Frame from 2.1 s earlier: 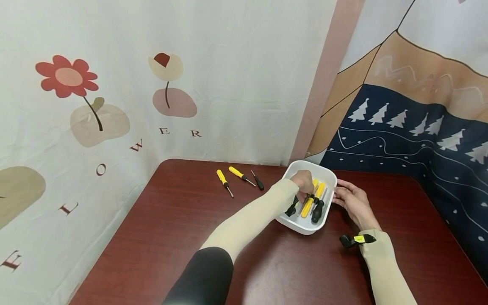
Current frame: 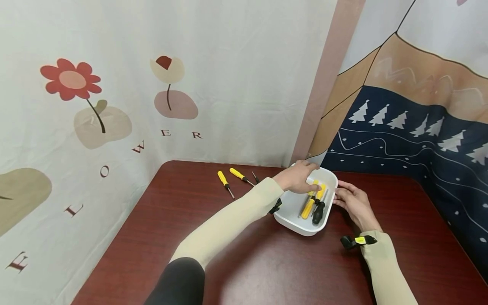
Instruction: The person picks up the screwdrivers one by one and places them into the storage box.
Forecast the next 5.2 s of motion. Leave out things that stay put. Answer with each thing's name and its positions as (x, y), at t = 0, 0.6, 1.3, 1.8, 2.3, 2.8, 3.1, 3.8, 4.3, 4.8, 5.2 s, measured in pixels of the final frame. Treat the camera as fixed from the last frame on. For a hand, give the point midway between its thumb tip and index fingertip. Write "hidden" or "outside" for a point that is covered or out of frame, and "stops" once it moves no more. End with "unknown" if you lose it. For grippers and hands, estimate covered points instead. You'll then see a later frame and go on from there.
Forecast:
left hand: (315, 178) (298, 170) (272, 158) (253, 156) (237, 163) (226, 174) (221, 179) (219, 184) stops

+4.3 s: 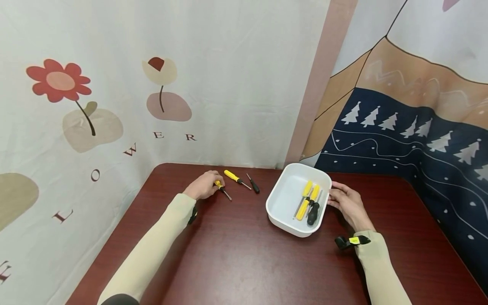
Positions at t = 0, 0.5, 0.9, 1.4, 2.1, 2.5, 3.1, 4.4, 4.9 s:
yellow-handled screwdriver: (221, 187) (222, 187) (223, 186) (226, 184) (229, 184) (234, 182) (243, 180) (271, 179) (280, 180)
left hand: (214, 187) (215, 188) (217, 187) (221, 185) (223, 185) (227, 184) (237, 182) (266, 179) (275, 180)

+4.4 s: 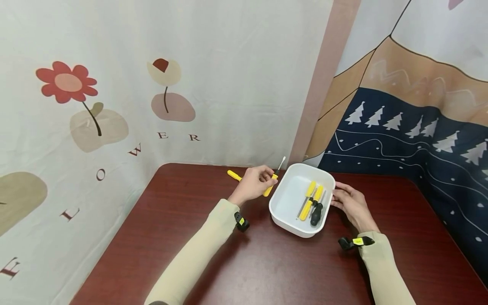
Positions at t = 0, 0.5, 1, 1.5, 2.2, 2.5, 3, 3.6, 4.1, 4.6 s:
yellow-handled screwdriver: (274, 179) (283, 180) (290, 182) (296, 186) (298, 189) (299, 192) (300, 197) (300, 201) stops
left hand: (269, 179) (278, 180) (284, 182) (291, 186) (294, 190) (293, 194) (294, 194) (296, 199) stops

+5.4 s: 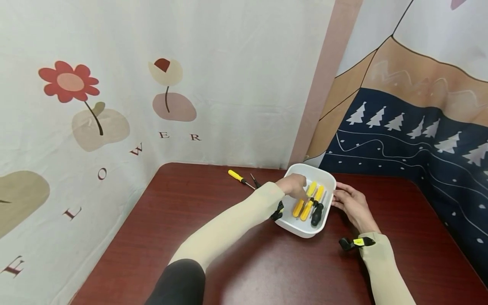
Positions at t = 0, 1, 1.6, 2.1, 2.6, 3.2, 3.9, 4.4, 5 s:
left hand: (301, 194) (291, 173) (274, 166) (258, 167) (244, 171) (236, 178) stops

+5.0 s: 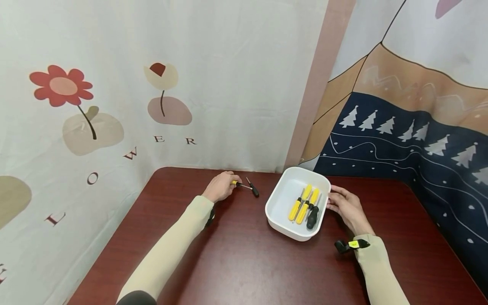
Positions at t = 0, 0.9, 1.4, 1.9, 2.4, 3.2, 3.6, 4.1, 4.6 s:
yellow-handled screwdriver: (236, 183) (244, 179) (250, 177) (257, 179) (265, 181) (281, 181) (288, 184) (294, 189) (294, 195)
left hand: (230, 185) (241, 180) (247, 178) (254, 177) (263, 176) (278, 178) (284, 182) (291, 187) (289, 193)

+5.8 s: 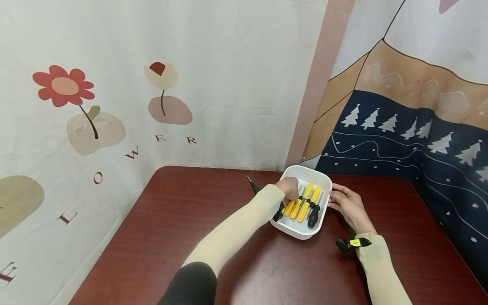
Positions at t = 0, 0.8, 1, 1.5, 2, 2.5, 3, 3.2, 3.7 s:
left hand: (290, 196) (291, 196) (292, 196) (298, 187) (287, 176) (271, 171) (258, 176) (253, 179) (249, 189)

